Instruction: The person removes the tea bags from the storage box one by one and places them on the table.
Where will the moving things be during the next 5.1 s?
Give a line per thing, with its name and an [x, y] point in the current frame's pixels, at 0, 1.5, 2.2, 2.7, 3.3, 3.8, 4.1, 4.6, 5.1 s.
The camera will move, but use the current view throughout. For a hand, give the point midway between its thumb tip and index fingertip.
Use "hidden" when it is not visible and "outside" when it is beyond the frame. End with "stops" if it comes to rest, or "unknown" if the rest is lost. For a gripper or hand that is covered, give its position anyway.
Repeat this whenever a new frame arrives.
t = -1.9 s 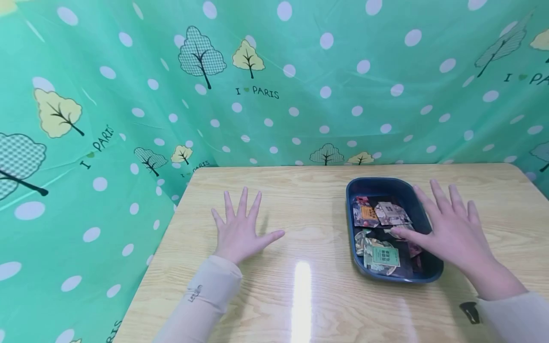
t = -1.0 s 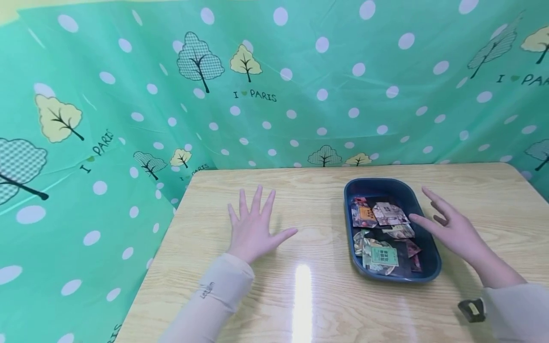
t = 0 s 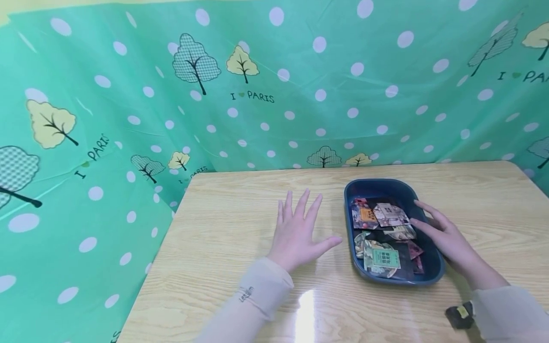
green and black tea bag: [388, 259] [393, 258] [386, 237] [329, 220] [321, 235] stops
left hand: [331, 217] [384, 257] [383, 228] [322, 211] [313, 226] [311, 230] [310, 230] [318, 230] [362, 230]

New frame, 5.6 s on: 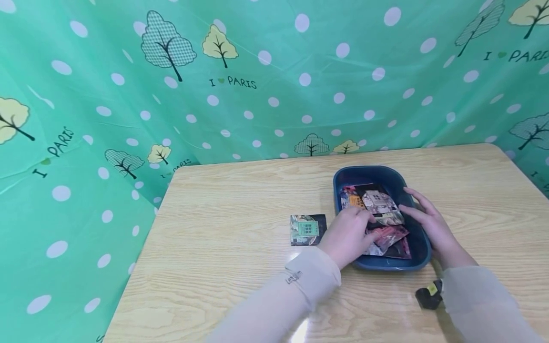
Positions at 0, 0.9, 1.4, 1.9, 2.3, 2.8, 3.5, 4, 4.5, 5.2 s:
red and black tea bag: [389, 235] [390, 234] [391, 231] [387, 231] [376, 236] [354, 230] [325, 218] [297, 220] [283, 227] [285, 228]
left hand: [375, 229] [384, 243] [386, 243] [390, 235] [371, 229] [345, 221] [312, 206] [284, 210] [271, 215] [272, 217]

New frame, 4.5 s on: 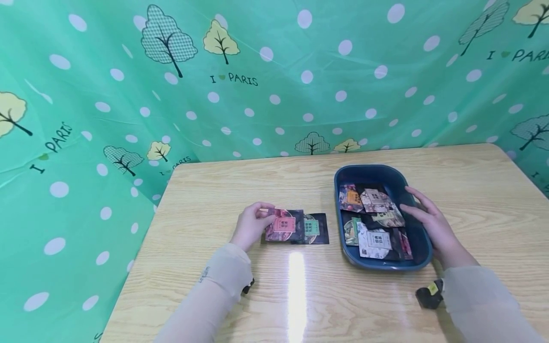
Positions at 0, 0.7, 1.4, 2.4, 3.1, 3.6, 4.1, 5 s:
left hand: [272, 213] [273, 215] [274, 217] [274, 217] [280, 212] [297, 207] [337, 215] [376, 235]

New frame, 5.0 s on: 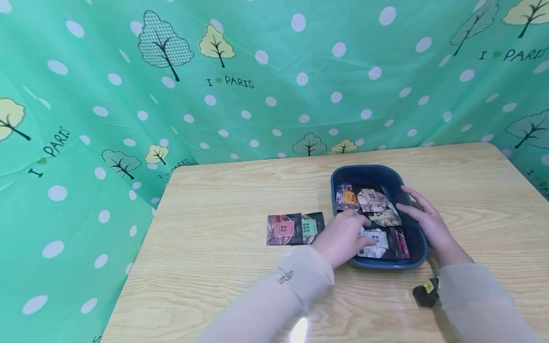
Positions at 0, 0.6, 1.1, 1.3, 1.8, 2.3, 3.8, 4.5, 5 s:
white and black tea bag: [379, 243] [380, 243] [381, 243] [382, 243] [383, 245] [384, 245] [386, 225] [351, 210] [318, 212]
left hand: [373, 234] [368, 238] [364, 232] [363, 232] [363, 231] [367, 235] [378, 218] [337, 197] [305, 199]

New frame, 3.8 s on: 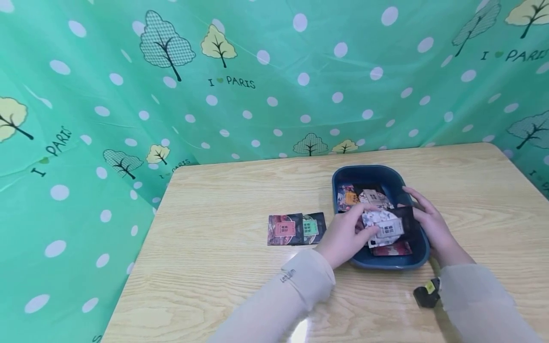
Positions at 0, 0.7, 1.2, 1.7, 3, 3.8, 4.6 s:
white and black tea bag: [388, 226] [352, 210] [319, 212] [298, 218] [265, 228] stops
left hand: [379, 218] [338, 198] [306, 199] [286, 206] [252, 218] stops

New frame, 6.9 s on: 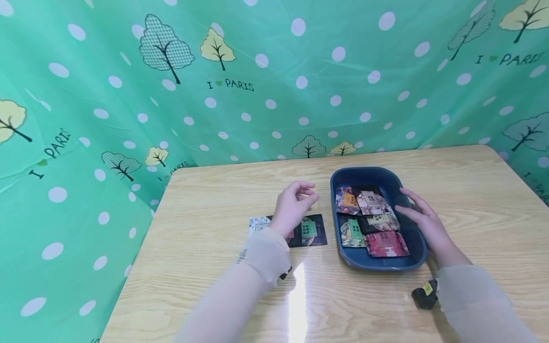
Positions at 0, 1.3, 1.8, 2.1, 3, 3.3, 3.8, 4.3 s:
pale pink and black tea bag: [370, 201] [370, 201] [373, 202] [374, 201] [379, 199] stops
left hand: [315, 190] [364, 200] [368, 206] [371, 208] [384, 207] [380, 204] [371, 196] [363, 188]

